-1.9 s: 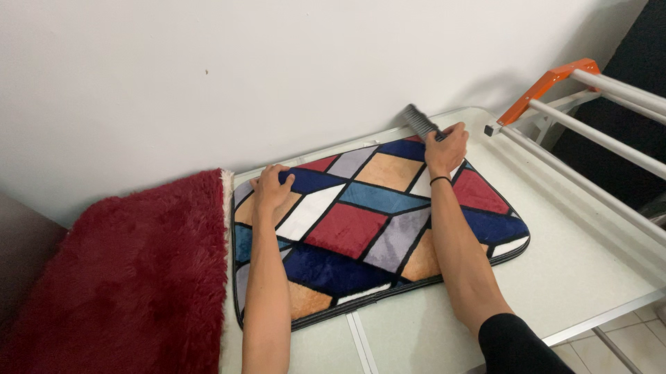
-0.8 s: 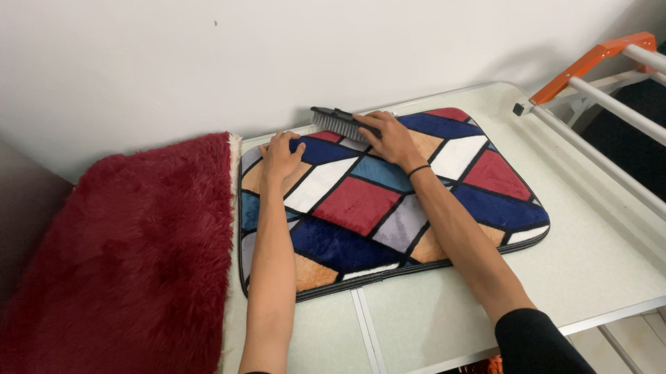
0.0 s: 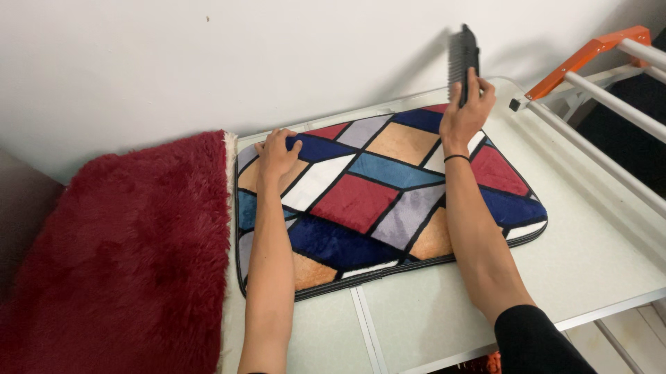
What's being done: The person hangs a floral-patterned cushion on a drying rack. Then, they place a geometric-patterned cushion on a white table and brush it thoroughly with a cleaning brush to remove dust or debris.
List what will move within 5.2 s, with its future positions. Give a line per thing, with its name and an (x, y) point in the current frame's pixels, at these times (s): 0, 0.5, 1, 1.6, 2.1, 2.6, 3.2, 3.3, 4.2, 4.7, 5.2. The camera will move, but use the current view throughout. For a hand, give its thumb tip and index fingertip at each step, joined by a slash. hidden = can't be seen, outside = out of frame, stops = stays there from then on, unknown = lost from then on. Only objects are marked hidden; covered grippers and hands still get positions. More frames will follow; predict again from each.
black cleaning brush with grey bristles: (463, 64) (357, 125) (399, 102) (448, 70) (369, 150) (366, 164) (367, 127) (363, 128) (463, 58) (362, 109) (358, 131)
left hand: (299, 143)/(295, 137) (299, 144)/(293, 137) (299, 143)/(294, 137) (300, 143)/(294, 137) (299, 144)/(293, 138) (300, 143)/(294, 137) (299, 144)/(294, 138) (299, 144)/(294, 138) (326, 174)/(306, 135) (311, 147)/(293, 127) (306, 147)/(284, 128)
right hand: (455, 86)/(469, 71) (377, 125)/(371, 115) (422, 101)/(424, 105) (459, 89)/(455, 89) (396, 130)/(385, 134) (391, 140)/(382, 140) (387, 127)/(394, 120) (381, 131)/(393, 121) (459, 80)/(473, 71) (380, 130)/(381, 103) (373, 146)/(371, 124)

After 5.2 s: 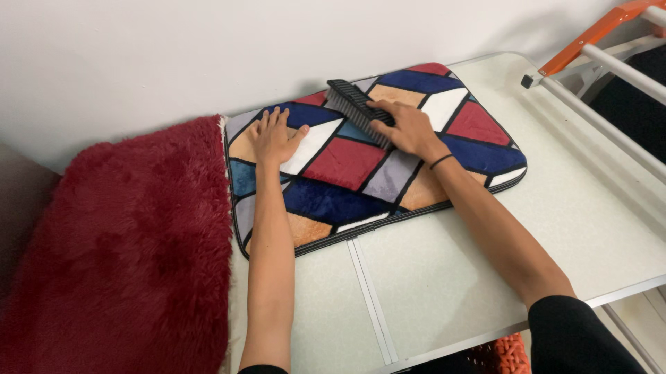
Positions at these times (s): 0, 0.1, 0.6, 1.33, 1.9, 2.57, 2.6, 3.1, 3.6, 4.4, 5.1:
black cleaning brush with grey bristles: (359, 110) (379, 102) (476, 86) (337, 136) (320, 192) (436, 134) (443, 132) (498, 106) (400, 175) (526, 107) (367, 180)
left hand: (308, 129)/(285, 111) (308, 129)/(286, 111) (308, 131)/(288, 112) (307, 129)/(285, 110) (308, 129)/(285, 110) (306, 130)/(285, 111) (306, 130)/(285, 111) (306, 128)/(284, 110) (307, 128)/(284, 109) (314, 127)/(293, 107) (316, 132)/(298, 119)
right hand: (374, 124)/(372, 103) (390, 114)/(391, 94) (474, 91)/(486, 79) (357, 145)/(357, 129) (339, 225)/(341, 170) (449, 154)/(461, 144) (454, 152)/(466, 143) (506, 148)/(516, 127) (438, 197)/(421, 167) (539, 142)/(544, 118) (393, 199)/(406, 190)

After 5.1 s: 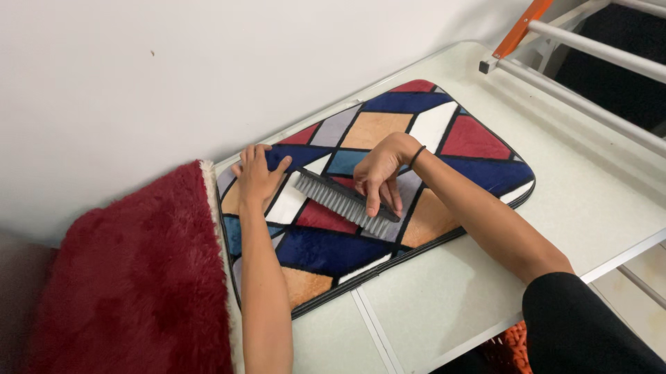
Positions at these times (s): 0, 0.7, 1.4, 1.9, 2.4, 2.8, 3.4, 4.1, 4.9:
black cleaning brush with grey bristles: (344, 202) (464, 105) (333, 151) (408, 97) (422, 57) (292, 155) (297, 258) (390, 135) (465, 100)
geometric-patterned cushion: (370, 187) (370, 187) (370, 187) (370, 187) (371, 186) (359, 185) (355, 184) (359, 182) (364, 179)
left hand: (289, 161)/(269, 151) (284, 161)/(270, 152) (257, 166)/(248, 163) (258, 167)/(251, 161) (261, 189)/(245, 168) (253, 183)/(234, 171) (224, 179)/(221, 173) (226, 180)/(224, 174) (240, 179)/(221, 172)
right hand: (373, 216)/(385, 203) (471, 121)/(492, 116) (352, 161)/(362, 150) (417, 108)/(436, 113) (429, 74)/(450, 78) (316, 172)/(336, 157) (330, 267)/(344, 238) (401, 153)/(435, 154) (462, 107)/(493, 123)

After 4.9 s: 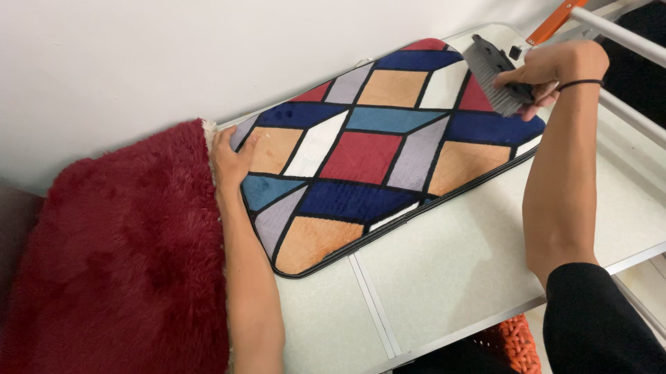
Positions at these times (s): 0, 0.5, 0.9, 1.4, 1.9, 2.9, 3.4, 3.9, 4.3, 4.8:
black cleaning brush with grey bristles: (498, 76) (307, 136) (310, 153) (343, 85) (302, 187) (303, 110) (279, 139) (328, 86) (326, 64) (363, 80)
geometric-patterned cushion: (389, 143) (406, 158) (405, 161) (406, 160) (406, 160) (406, 160) (406, 160) (411, 163) (400, 163) (391, 149)
left hand: (254, 136)/(234, 127) (254, 144)/(246, 136) (247, 141)/(243, 134) (247, 139)/(244, 135) (237, 138)/(233, 130) (241, 139)/(232, 128) (202, 133)/(233, 130) (282, 153)/(261, 135) (275, 145)/(258, 131) (277, 130)/(250, 123)
right hand: (495, 83)/(523, 103) (335, 143)/(348, 123) (331, 152)/(340, 138) (357, 99)/(377, 86) (328, 170)/(313, 156) (326, 122)/(327, 98) (304, 143)/(298, 121) (342, 100)/(352, 81) (355, 88)/(355, 66) (384, 93)/(390, 79)

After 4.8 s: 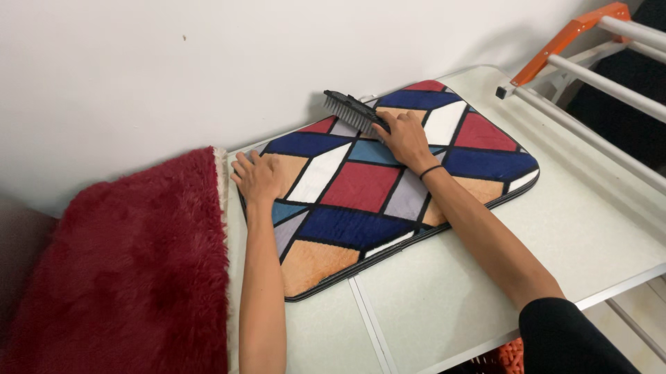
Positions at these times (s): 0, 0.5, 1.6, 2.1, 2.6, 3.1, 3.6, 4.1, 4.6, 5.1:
black cleaning brush with grey bristles: (356, 114) (425, 89) (348, 124) (442, 87) (371, 106) (392, 104) (450, 86) (355, 131) (428, 89) (397, 80)
left hand: (276, 159)/(251, 153) (283, 161)/(251, 151) (292, 163)/(253, 147) stops
right hand: (375, 126)/(380, 113) (433, 100)/(445, 95) (369, 135)/(372, 122) (447, 101)/(458, 98) (396, 121)/(398, 100) (407, 113)/(414, 103) (447, 100)/(464, 92) (380, 140)/(378, 121) (433, 100)/(446, 93) (412, 110)/(423, 87)

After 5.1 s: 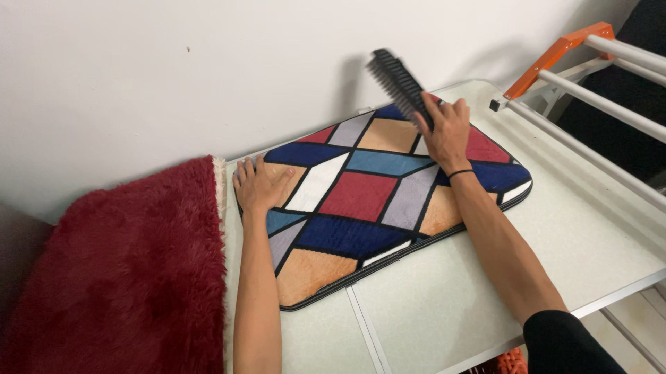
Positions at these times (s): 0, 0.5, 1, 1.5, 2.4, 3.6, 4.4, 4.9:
black cleaning brush with grey bristles: (399, 88) (355, 141) (413, 101) (414, 79) (401, 106) (372, 120) (410, 90) (384, 114)
right hand: (413, 117)/(424, 95) (377, 149)/(376, 132) (423, 112)/(433, 108) (427, 104)/(435, 90) (413, 116)/(422, 112) (389, 130)/(396, 118) (420, 112)/(430, 96) (400, 125)/(408, 113)

